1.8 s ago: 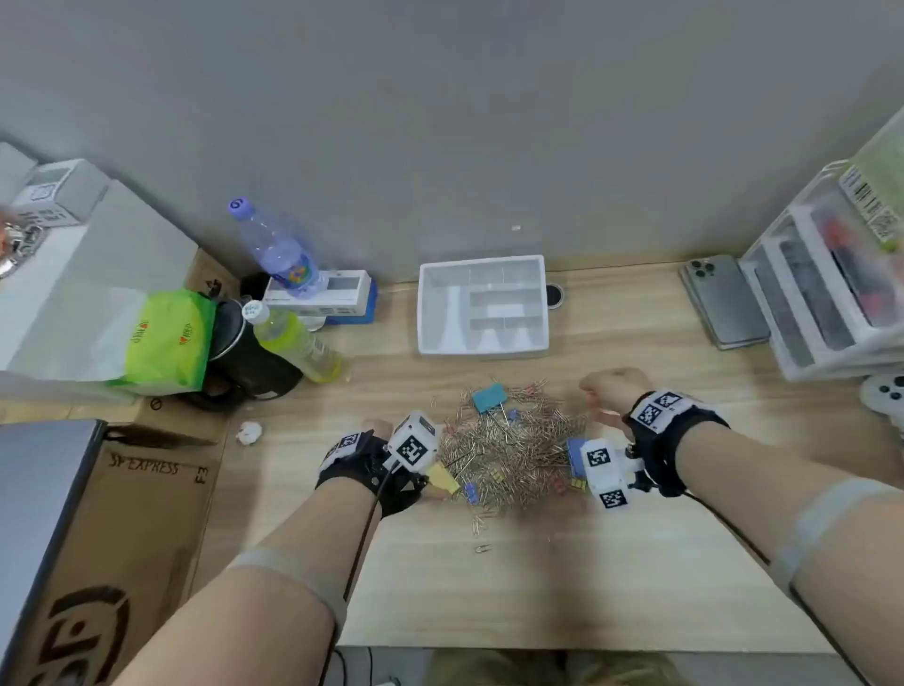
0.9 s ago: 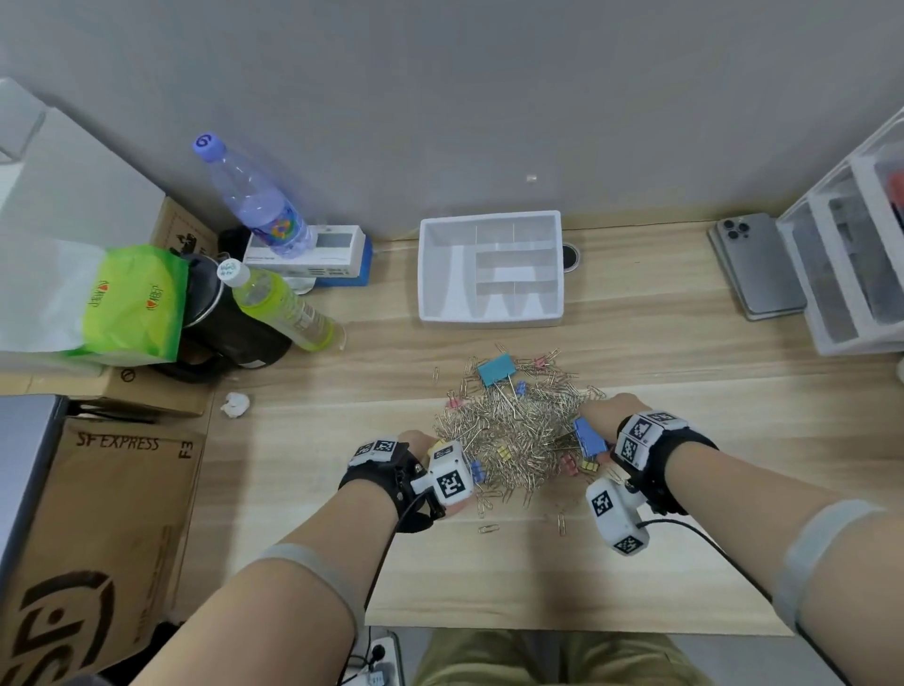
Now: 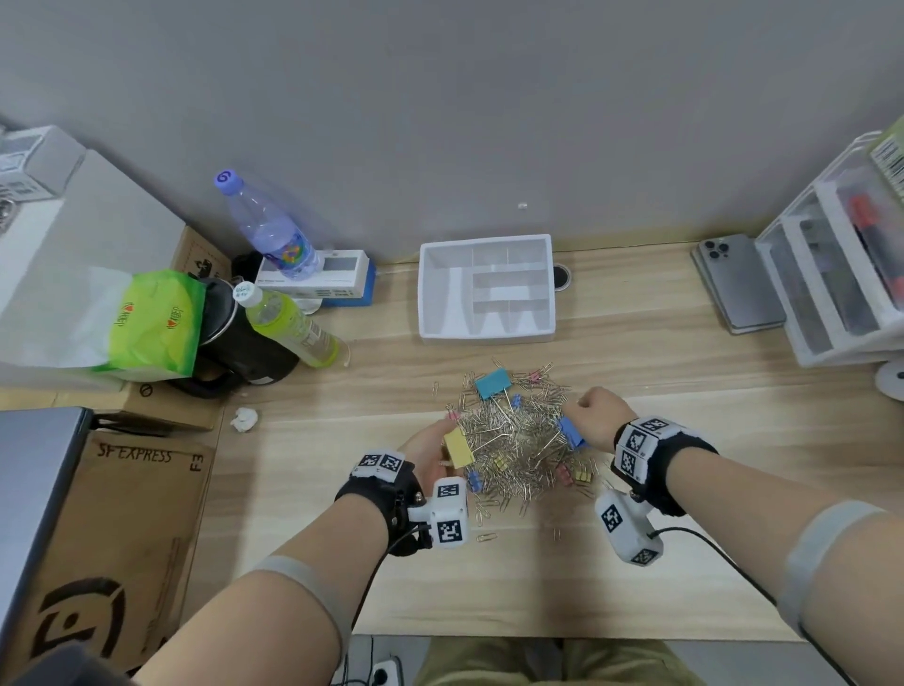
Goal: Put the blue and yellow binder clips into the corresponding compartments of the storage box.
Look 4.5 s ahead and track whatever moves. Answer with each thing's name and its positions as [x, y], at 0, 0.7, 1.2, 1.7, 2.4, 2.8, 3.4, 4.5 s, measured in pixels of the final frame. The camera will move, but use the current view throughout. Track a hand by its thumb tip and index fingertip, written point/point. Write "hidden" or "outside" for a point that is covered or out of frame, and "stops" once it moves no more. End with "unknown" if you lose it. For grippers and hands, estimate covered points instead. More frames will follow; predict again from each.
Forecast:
large yellow binder clip: [459, 448] [477, 445] [473, 451] [477, 459] [466, 442] [458, 441] [436, 428] hidden
large blue binder clip: [571, 431] [578, 436] [565, 442] [542, 443] [544, 452] [534, 445] [510, 435] [472, 442]
left hand: [461, 423]/[464, 454] [478, 422]/[484, 445] [468, 428]/[484, 450] [499, 437]/[493, 452] [497, 447]/[491, 448] [489, 456]/[482, 450] [467, 445]/[459, 437] [478, 403]/[476, 413]
right hand: [566, 407]/[589, 420] [574, 431]/[576, 449] [565, 430]/[570, 449] [532, 419]/[533, 436] [519, 439]/[528, 444] [518, 422]/[520, 423] [506, 439]/[502, 404] [446, 429]/[478, 421]

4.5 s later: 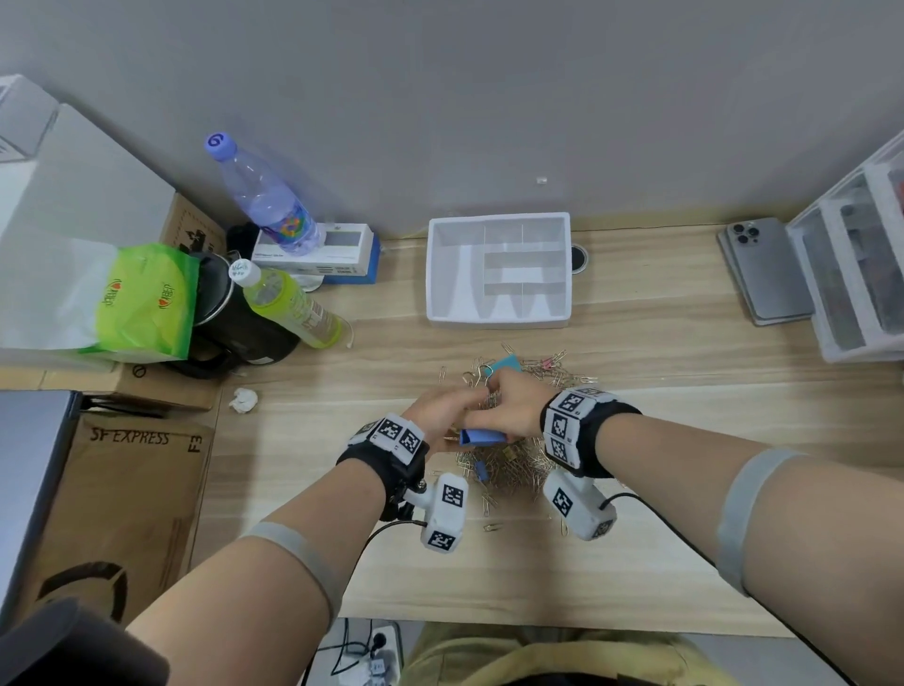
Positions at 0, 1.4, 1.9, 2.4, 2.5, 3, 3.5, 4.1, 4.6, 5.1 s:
large yellow binder clip: hidden [440, 423] [441, 422] [452, 428] [451, 434] [453, 446] [455, 447] [464, 408] [490, 305] [496, 266]
large blue binder clip: [483, 436] [424, 442] [424, 440] [433, 445] [432, 451] [432, 458] [436, 458] [446, 427] [475, 320] [486, 290]
large teal binder clip: [504, 366] [498, 376] [505, 370] [523, 367] [524, 369] [519, 373] [520, 392] [519, 384] [542, 266] [532, 272]
left hand: [489, 393]/[486, 403] [452, 384]/[445, 403] [461, 384]/[448, 402] [474, 404]/[453, 412] [473, 416]/[450, 418] [476, 426]/[450, 423] [480, 428]/[458, 426] [473, 379]/[479, 397] [500, 263]/[488, 292] [492, 226]/[485, 249]
right hand: [456, 421]/[488, 411] [517, 404]/[518, 404] [515, 396]/[507, 391] [519, 384]/[520, 379] [523, 384]/[521, 385] [523, 387]/[517, 382] [536, 406]/[525, 410] [535, 382]/[545, 403] [558, 249]/[563, 278] [546, 262]/[553, 279]

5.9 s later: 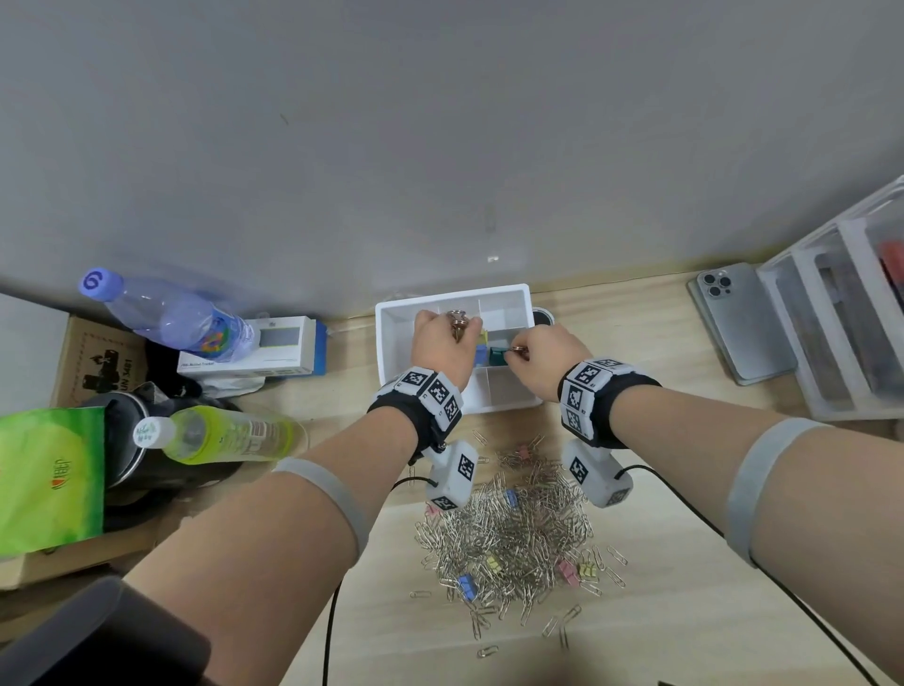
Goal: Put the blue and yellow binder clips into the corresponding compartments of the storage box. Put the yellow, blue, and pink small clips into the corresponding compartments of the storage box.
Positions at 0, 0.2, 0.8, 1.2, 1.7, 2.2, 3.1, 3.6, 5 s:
large yellow binder clip: [482, 338] [487, 345] [471, 344] [460, 343] stops
large blue binder clip: [482, 355] [481, 357] [478, 361] [477, 360] [462, 363] stops
small blue binder clip: [466, 586] [466, 586] [466, 586] [466, 586] [466, 586] [465, 578] [473, 602] hidden hidden
small blue binder clip: [511, 498] [511, 498] [511, 498] [511, 498] [511, 498] [508, 507] [570, 536] hidden hidden
small yellow binder clip: [493, 564] [493, 564] [493, 564] [493, 564] [493, 564] [493, 564] [493, 564] [493, 564] [485, 530]
small yellow binder clip: [589, 571] [589, 571] [589, 571] [589, 571] [589, 571] [589, 571] [589, 571] [589, 571] [520, 500]
left hand: [475, 319]/[467, 337] [479, 328]/[469, 343] [469, 330]/[464, 340] [483, 339]/[455, 337] [450, 480]/[433, 497] [476, 595]/[468, 577] [478, 586]/[481, 595] [474, 562]/[487, 576] [483, 528]/[466, 526]
right hand: [513, 351]/[517, 368] [513, 342]/[521, 361] [511, 330]/[504, 322] [512, 349]/[511, 326] [537, 433]/[528, 426] [517, 509]/[518, 515] [579, 541]/[567, 543] [586, 544]/[597, 546] [523, 493]/[534, 514]

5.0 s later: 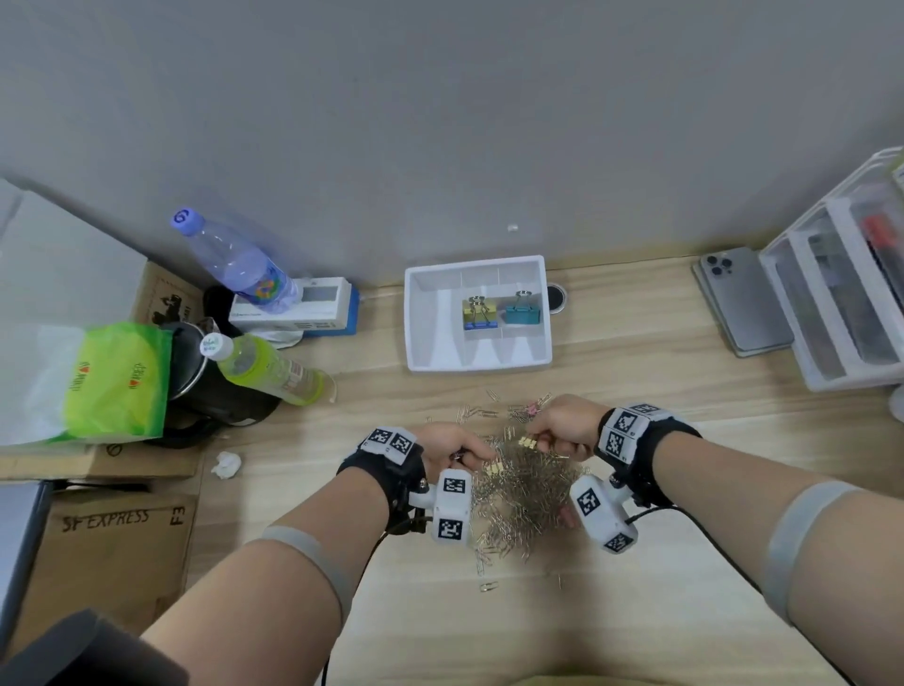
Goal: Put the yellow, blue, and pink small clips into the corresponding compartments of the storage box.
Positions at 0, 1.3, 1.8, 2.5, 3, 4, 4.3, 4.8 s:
small blue binder clip: hidden [543, 344] [520, 344] [535, 346] stops
small yellow binder clip: [493, 467] hidden [476, 351] stops
small yellow binder clip: [527, 443] hidden [487, 343] stops
small pink binder clip: [568, 518] [568, 518] [568, 518] [568, 518] [568, 518] [570, 511] [569, 499] [568, 478]
left hand: [491, 460]/[476, 452] [485, 303]/[501, 312] [425, 413]/[430, 422] [452, 465]/[458, 456] [451, 456]/[456, 469] [455, 483]/[450, 470] [444, 462]/[454, 442] [448, 450]/[459, 448]
right hand: [529, 433]/[538, 449] [534, 333]/[526, 327] [523, 350]/[501, 337] [545, 430]/[531, 434] [555, 443]/[548, 461] [568, 530]/[563, 522] [567, 490]/[571, 507] [572, 470]/[566, 490]

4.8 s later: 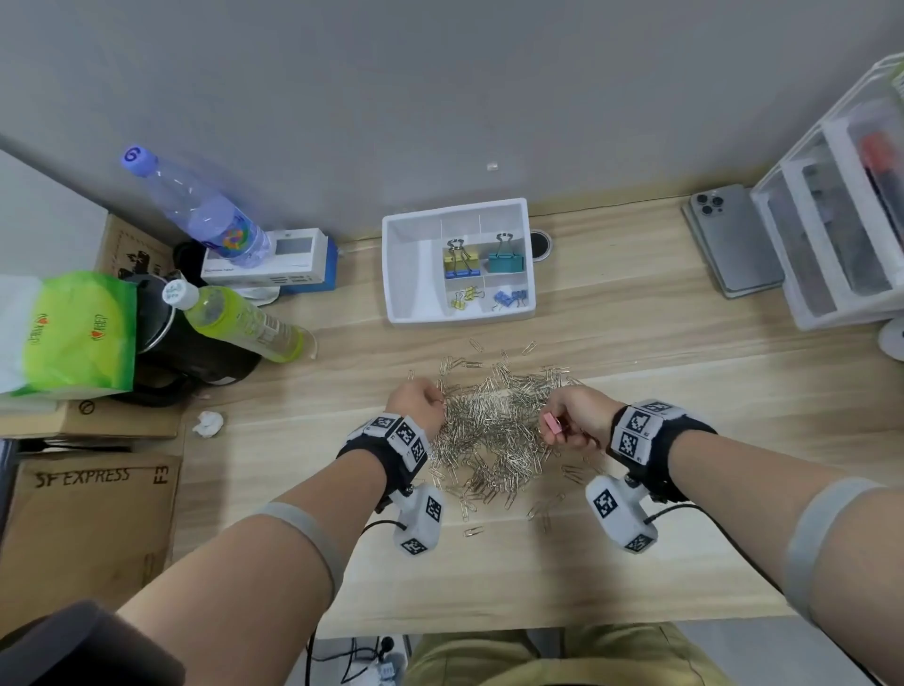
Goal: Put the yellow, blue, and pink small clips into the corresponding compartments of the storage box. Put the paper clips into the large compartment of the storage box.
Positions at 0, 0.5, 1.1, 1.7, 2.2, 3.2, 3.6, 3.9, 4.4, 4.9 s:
small pink binder clip: hidden [481, 408] hidden hidden hidden [496, 239] stops
small pink binder clip: hidden [510, 405] [515, 333] hidden hidden [508, 236] stops
small pink binder clip: [551, 423] [514, 412] [523, 339] hidden hidden [502, 239] stops
pile of metal paper clips: [493, 430] [493, 430] [493, 430] [493, 430] [493, 430] [479, 442] [491, 451] [495, 448] [492, 456] [478, 458]
left hand: [431, 401]/[442, 399] [471, 405]/[474, 411] [459, 356]/[453, 362] [411, 340]/[414, 345] [409, 345]/[414, 349] [444, 406]/[438, 370] [458, 433]/[461, 421] [423, 428]/[398, 407] [458, 472]/[450, 431] [402, 500]/[389, 471]
right hand: [555, 415]/[548, 433] [488, 375]/[490, 418] [493, 321]/[491, 332] [484, 218]/[488, 209] [494, 229]/[488, 231] [465, 386]/[443, 355] [484, 423]/[461, 413] [513, 377]/[510, 341] [497, 439]/[492, 423] [460, 461]/[440, 410]

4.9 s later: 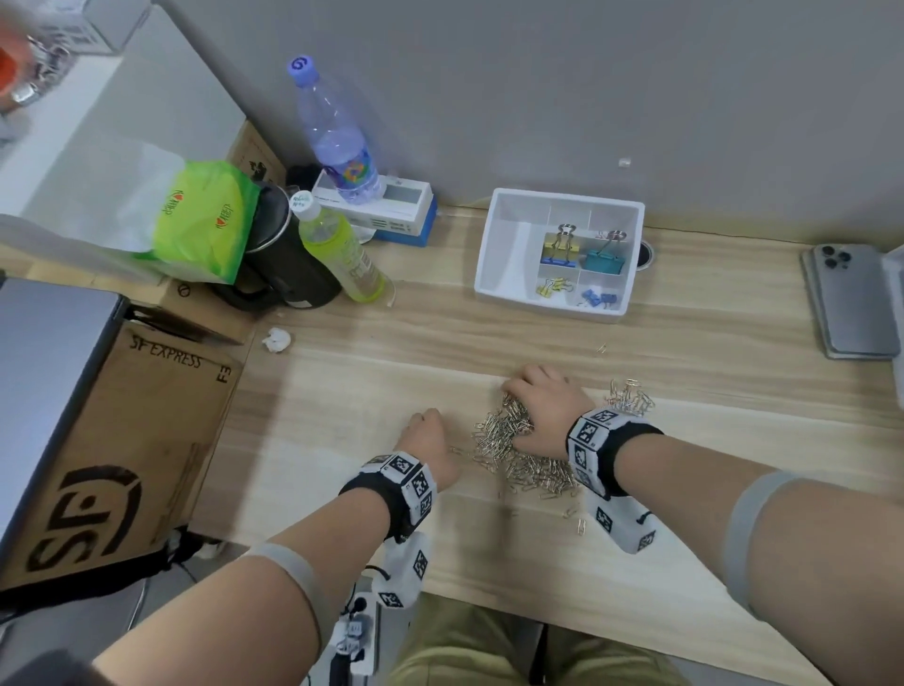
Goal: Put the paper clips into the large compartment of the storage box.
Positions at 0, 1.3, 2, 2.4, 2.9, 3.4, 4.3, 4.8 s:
white compartment storage box: [559, 252] [559, 252] [559, 252] [551, 256] [471, 331] [438, 396] [445, 416] [454, 413]
pile of metal paper clips: [525, 446] [566, 452] [553, 456] [553, 456] [553, 456] [553, 456] [545, 451] [554, 452]
left hand: [445, 462]/[437, 432] [533, 434]/[522, 392] [510, 407]/[492, 366] [467, 386]/[446, 358] [404, 378]/[387, 356] [361, 431]/[357, 424] [387, 448]/[381, 453] [395, 450]/[392, 459]
right hand: [514, 441]/[503, 388] [602, 396]/[603, 370] [602, 364]/[597, 327] [559, 349]/[566, 307] [524, 391]/[521, 351] [510, 431]/[496, 391] [552, 469]/[545, 415] [575, 441]/[561, 432]

